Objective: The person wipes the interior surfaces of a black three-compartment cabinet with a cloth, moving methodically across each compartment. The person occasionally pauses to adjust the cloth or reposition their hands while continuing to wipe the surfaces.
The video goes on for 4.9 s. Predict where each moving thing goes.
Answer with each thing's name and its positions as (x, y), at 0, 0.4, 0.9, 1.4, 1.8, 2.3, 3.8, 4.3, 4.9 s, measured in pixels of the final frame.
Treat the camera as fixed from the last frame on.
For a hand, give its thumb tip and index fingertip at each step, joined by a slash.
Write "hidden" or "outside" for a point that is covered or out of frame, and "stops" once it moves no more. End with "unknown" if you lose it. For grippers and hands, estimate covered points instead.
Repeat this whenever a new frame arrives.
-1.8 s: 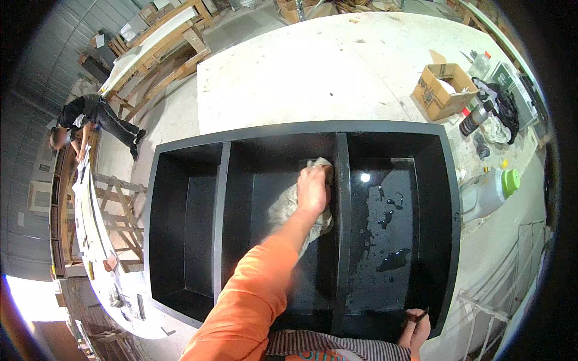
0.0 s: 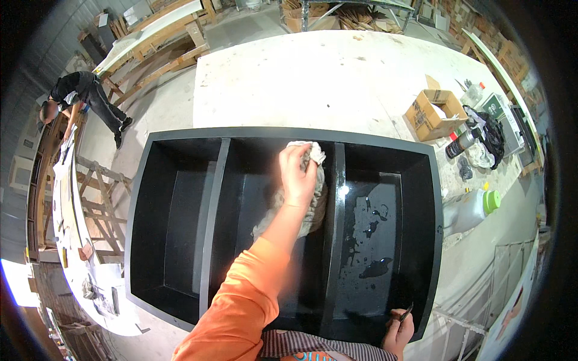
grey-white wiping cloth: (303, 200) (290, 203) (286, 201) (285, 206) (293, 209) (275, 235) (292, 233) (296, 219) (302, 219)
small metal scraper blade: (406, 312) (405, 313) (406, 313) (403, 310) (403, 304) (408, 298) hidden hidden hidden
left hand: (312, 160)/(307, 149) (323, 167)/(323, 159) (328, 151)/(325, 147) (318, 167)/(320, 168) (316, 181)/(316, 183) (312, 214)/(313, 212) (309, 205)/(310, 200) (314, 183)/(314, 176) (314, 181)/(315, 181)

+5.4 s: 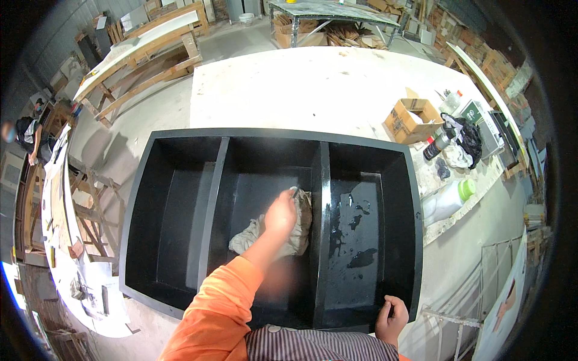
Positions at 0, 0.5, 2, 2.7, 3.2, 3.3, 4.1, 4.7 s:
grey-white wiping cloth: (284, 230) (272, 220) (281, 209) (268, 218) (284, 224) (287, 228) (286, 232) (290, 219)
left hand: (292, 201)/(294, 197) (299, 193)/(301, 191) (260, 178)/(258, 172) (292, 177)/(296, 180) (297, 194)/(300, 190) (298, 201)/(301, 197) (289, 204)/(291, 196) (292, 191)/(294, 178)

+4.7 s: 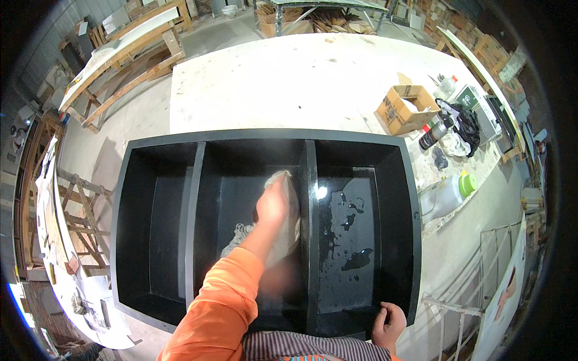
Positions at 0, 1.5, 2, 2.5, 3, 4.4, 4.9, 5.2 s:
grey-white wiping cloth: (280, 221) (265, 219) (271, 201) (265, 193) (278, 200) (261, 213) (262, 192) (267, 193)
left hand: (280, 191)/(282, 177) (258, 207)/(252, 206) (263, 177)/(260, 179) (282, 175)/(282, 180) (286, 184)/(287, 183) (241, 177)/(234, 178) (280, 174)/(275, 176) (285, 170)/(285, 177)

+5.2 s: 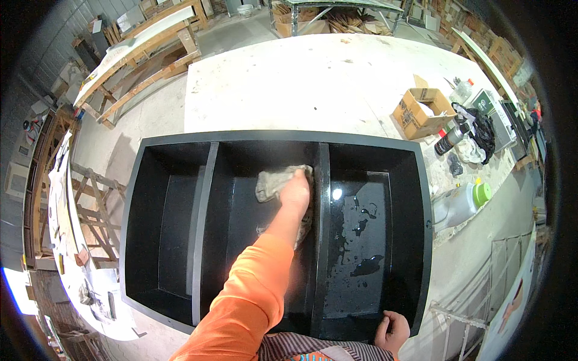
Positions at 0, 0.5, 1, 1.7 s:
grey-white wiping cloth: (280, 194) (286, 205) (278, 263) (411, 315)
small metal scraper blade: hidden hidden (385, 323) (247, 292)
left hand: (299, 172)/(299, 178) (303, 200)/(298, 203) (284, 268)/(279, 257) (248, 307)/(248, 299)
right hand: (387, 318)/(387, 315) (386, 316)/(386, 312) (377, 315)/(375, 310) (460, 322)/(475, 291)

